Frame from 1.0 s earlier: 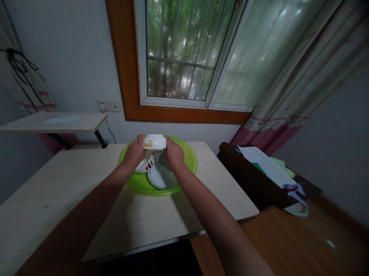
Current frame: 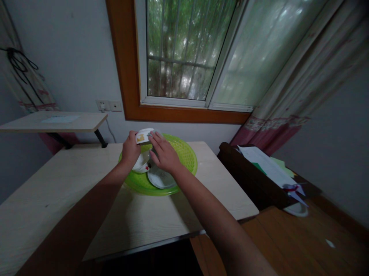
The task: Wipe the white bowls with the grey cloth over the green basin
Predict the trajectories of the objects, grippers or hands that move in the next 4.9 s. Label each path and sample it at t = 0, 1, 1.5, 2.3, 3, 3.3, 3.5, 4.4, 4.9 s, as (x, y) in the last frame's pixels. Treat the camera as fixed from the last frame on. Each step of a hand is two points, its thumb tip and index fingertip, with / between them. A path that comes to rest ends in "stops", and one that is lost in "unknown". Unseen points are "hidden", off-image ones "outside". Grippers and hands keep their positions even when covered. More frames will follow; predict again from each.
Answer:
grey cloth: (158, 135) (155, 135) (157, 136) (157, 137) (157, 135) (156, 158) (159, 157) (162, 163) (160, 158)
right hand: (151, 153)/(148, 137) (150, 155)/(143, 141) (151, 156)/(144, 141) (149, 158)/(140, 144) (150, 154)/(144, 140) (153, 151)/(150, 135) (153, 151)/(158, 132) (156, 151)/(161, 133) (164, 147)/(164, 132)

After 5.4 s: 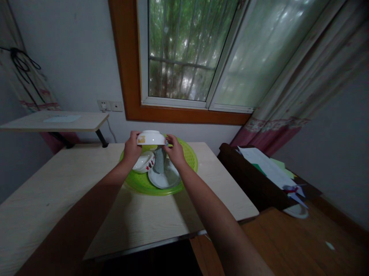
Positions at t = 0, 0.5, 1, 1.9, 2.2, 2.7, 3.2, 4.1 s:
white bowl with pink flowers: (151, 138) (152, 137) (150, 136) (149, 138) (153, 140) (154, 141) (154, 141) (158, 141)
left hand: (143, 142)/(141, 134) (143, 143)/(141, 134) (139, 142)/(139, 133) (139, 143)/(141, 135) (142, 145)/(145, 137) (146, 145)/(146, 137) (147, 144)/(145, 137) (146, 146)/(150, 139)
right hand: (162, 146)/(166, 136) (165, 144)/(167, 144) (163, 143)/(165, 144) (160, 146)/(158, 136) (165, 148)/(162, 134) (168, 149)/(164, 137) (167, 150)/(162, 138) (170, 147)/(167, 144)

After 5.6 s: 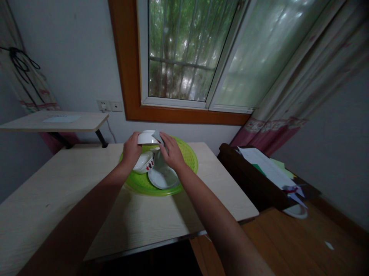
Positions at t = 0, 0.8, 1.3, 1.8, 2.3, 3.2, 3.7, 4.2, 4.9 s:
white bowl with pink flowers: (149, 137) (148, 137) (148, 137) (148, 137) (154, 142) (151, 142) (155, 147) (156, 145) (157, 143)
grey cloth: (159, 147) (160, 158) (153, 136) (156, 138) (161, 162) (162, 162) (165, 169) (165, 168) (166, 163)
left hand: (139, 143)/(142, 135) (137, 143)/(141, 135) (138, 143)/(142, 136) (138, 143)/(141, 136) (144, 145)/(147, 137) (143, 144)/(145, 134) (147, 145)/(152, 137) (146, 143)/(150, 134) (153, 146)/(148, 132)
right hand: (161, 146)/(158, 134) (162, 145)/(159, 135) (155, 152)/(150, 137) (158, 148)/(156, 134) (164, 150)/(160, 138) (165, 145)/(162, 140) (165, 139)/(155, 142) (166, 141)/(168, 135) (161, 146)/(167, 133)

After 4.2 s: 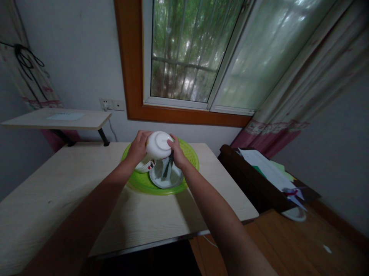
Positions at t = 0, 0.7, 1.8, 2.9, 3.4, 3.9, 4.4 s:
white bowl with pink flowers: (159, 145) (159, 143) (152, 138) (154, 137) (156, 141) (155, 141) (158, 139)
grey cloth: (167, 167) (169, 163) (161, 133) (163, 153) (163, 153) (162, 134) (164, 155)
left hand: (149, 142)/(153, 134) (156, 146)/(150, 131) (155, 144)/(149, 129) (155, 143)/(148, 128) (158, 148)/(155, 131) stops
right hand: (169, 141)/(170, 135) (164, 145)/(170, 133) (160, 150)/(153, 139) (165, 145)/(163, 133) (163, 146)/(160, 134) (160, 149)/(154, 138) (170, 141)/(168, 133)

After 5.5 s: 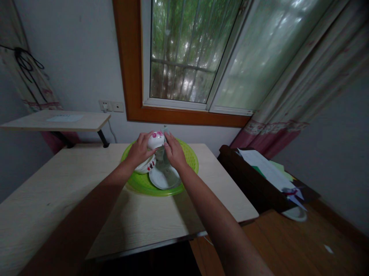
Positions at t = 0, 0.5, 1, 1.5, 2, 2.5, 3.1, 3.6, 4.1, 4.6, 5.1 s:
grey cloth: (163, 153) (165, 155) (160, 144) (166, 156) (163, 152) (166, 153) (167, 156) (164, 160) stops
left hand: (157, 149)/(153, 133) (157, 150)/(155, 133) (156, 151)/(156, 134) (157, 149)/(153, 132) (157, 150)/(155, 133) (158, 150)/(154, 133) (157, 151)/(155, 134) (154, 144)/(147, 129) (155, 147)/(150, 131) (160, 156)/(156, 133) (160, 153)/(151, 130)
right hand: (165, 144)/(164, 133) (167, 142)/(166, 133) (161, 147)/(158, 135) (173, 140)/(168, 135) (165, 143)/(163, 133) (170, 141)/(168, 134) (174, 139)/(169, 135) (162, 145)/(166, 135) (166, 142)/(167, 138) stops

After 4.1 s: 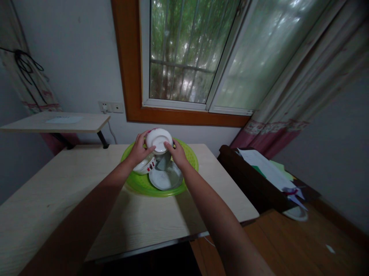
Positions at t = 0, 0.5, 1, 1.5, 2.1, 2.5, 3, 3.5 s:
white bowl with pink flowers: (159, 141) (160, 143) (160, 143) (158, 144) (155, 148) (154, 152) (150, 154) (149, 154)
grey cloth: (164, 161) (164, 163) (164, 163) (165, 164) (163, 166) (164, 168) (164, 170) (164, 164)
left hand: (155, 147)/(149, 132) (160, 157)/(156, 134) (159, 154)/(151, 131) (150, 143)/(151, 137) (145, 136)/(148, 138) (147, 139)/(150, 141) (145, 140)/(145, 141) (143, 140)/(143, 140)
right hand: (165, 143)/(167, 138) (166, 142)/(166, 140) (167, 142)/(167, 140) (166, 143)/(166, 140) (162, 145)/(162, 144) (160, 147)/(160, 150) (157, 150)/(157, 153) (164, 144)/(159, 147)

